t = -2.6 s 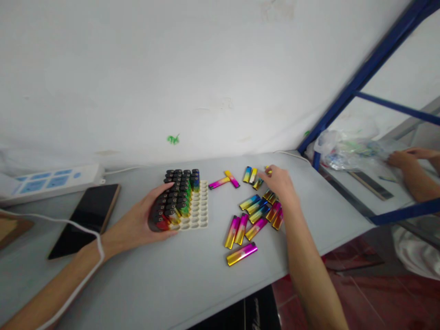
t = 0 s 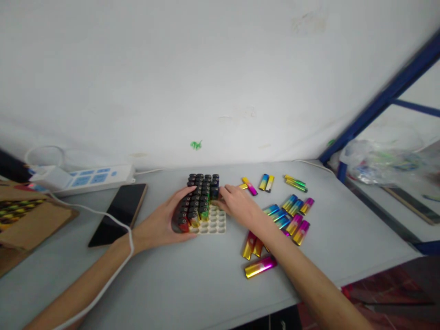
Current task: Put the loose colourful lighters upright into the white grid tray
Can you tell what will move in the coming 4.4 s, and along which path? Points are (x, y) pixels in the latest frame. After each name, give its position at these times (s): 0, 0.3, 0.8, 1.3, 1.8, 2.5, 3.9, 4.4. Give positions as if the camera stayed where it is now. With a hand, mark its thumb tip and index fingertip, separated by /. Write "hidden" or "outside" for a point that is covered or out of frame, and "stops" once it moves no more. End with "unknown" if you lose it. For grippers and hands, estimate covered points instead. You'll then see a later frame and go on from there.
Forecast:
blue and gold lighter: (272, 211) (272, 211) (263, 197) (235, 189) (238, 193) (229, 191) (222, 195) (215, 196)
right hand: (213, 201)/(218, 199) (258, 197)/(256, 200) (264, 200)/(264, 198) (229, 178)/(227, 184) (233, 178)/(233, 203) (225, 188)/(223, 196) (219, 198)/(224, 197) (276, 211)/(273, 209)

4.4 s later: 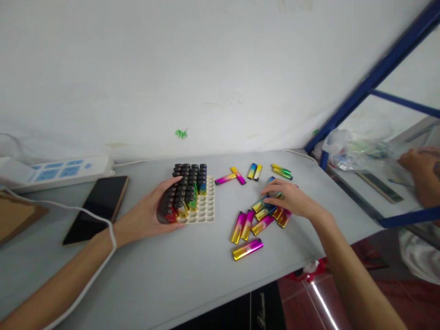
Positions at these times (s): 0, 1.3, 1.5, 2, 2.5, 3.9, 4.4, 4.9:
blue and gold lighter: (261, 205) (224, 173) (221, 180) (226, 188) (218, 182) (202, 191) stops
blue and gold lighter: (252, 171) (252, 171) (252, 171) (252, 171) (252, 171) (252, 169) (236, 169) (224, 185)
right hand: (263, 199)/(260, 198) (223, 167)/(225, 170) (215, 173)/(219, 181) (215, 187)/(227, 198) (211, 181)/(215, 190) (251, 165)/(253, 164) (231, 163)/(232, 167) (210, 181)/(223, 197)

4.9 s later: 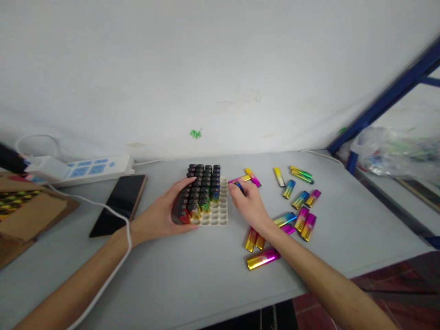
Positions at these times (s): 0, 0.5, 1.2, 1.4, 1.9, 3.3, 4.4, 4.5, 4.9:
blue and gold lighter: (239, 187) (233, 183) (218, 199) (214, 198) stops
green and gold lighter: (301, 171) (301, 171) (301, 171) (301, 171) (301, 171) (293, 173) (281, 175) stops
green and gold lighter: (301, 176) (301, 176) (301, 176) (301, 176) (301, 176) (295, 179) (285, 187) stops
left hand: (196, 224)/(195, 176) (196, 225)/(195, 176) (196, 225)/(196, 176) (196, 225)/(195, 177) (194, 220)/(192, 176) (192, 219)/(190, 174) stops
right hand: (224, 182)/(237, 199) (224, 180)/(227, 190) (212, 204)/(220, 206) (209, 202)/(218, 203) (266, 166)/(266, 170) (288, 176)/(288, 172) (280, 176)/(276, 177) (278, 178)/(276, 178) (305, 166)/(300, 166)

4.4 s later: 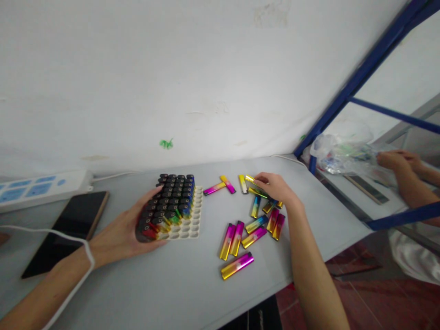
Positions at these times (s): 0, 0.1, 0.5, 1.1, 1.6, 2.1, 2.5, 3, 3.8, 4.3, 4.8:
pink and gold lighter: (278, 226) (278, 226) (278, 226) (278, 226) (282, 230) (237, 193) (218, 185) (215, 186) (199, 181) stops
right hand: (254, 181)/(251, 181) (253, 183)/(251, 183) (273, 171)/(270, 170) (279, 211)/(282, 208) (277, 212)/(279, 215) (236, 173)/(237, 177) (212, 165)/(220, 189) (212, 169)/(209, 190) (197, 182)/(195, 179) (240, 173)/(237, 172) (220, 192)/(212, 186)

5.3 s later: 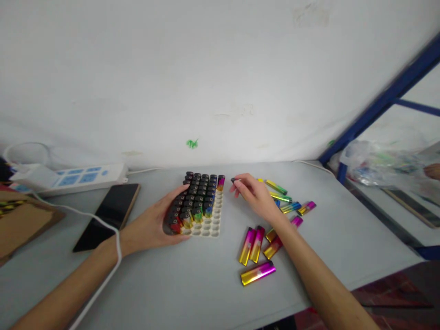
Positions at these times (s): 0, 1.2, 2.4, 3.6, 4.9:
pink and gold lighter: (236, 185) (239, 192) (221, 188) stops
pink and gold lighter: (249, 186) (249, 186) (249, 186) (229, 195) (235, 188)
right hand: (234, 183)/(232, 184) (231, 175)/(223, 193) (219, 190)/(222, 194) (222, 201)/(229, 200) (236, 192)/(237, 194)

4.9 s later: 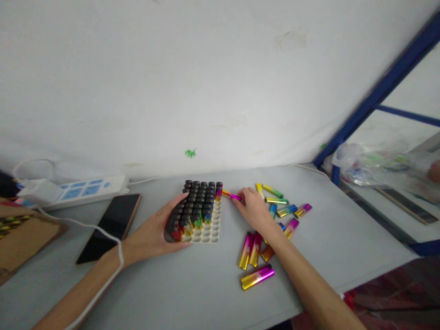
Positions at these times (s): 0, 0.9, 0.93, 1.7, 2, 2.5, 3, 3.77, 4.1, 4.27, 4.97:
pink and gold lighter: (232, 195) (242, 190) (243, 191) (237, 200) (231, 201) (224, 195) (222, 195) (219, 196) stops
pink and gold lighter: (246, 251) (246, 251) (246, 251) (246, 251) (246, 251) (246, 251) (246, 251) (246, 251) (246, 251) (246, 251) (238, 218)
right hand: (235, 199)/(236, 200) (237, 180)/(234, 190) (239, 180)/(236, 193) (233, 183)/(234, 205) (225, 192)/(226, 202) (226, 193)/(227, 192) (220, 194)/(218, 193) (218, 202)/(223, 204) (257, 194)/(259, 196) (249, 227)/(259, 233) (235, 216)/(238, 219)

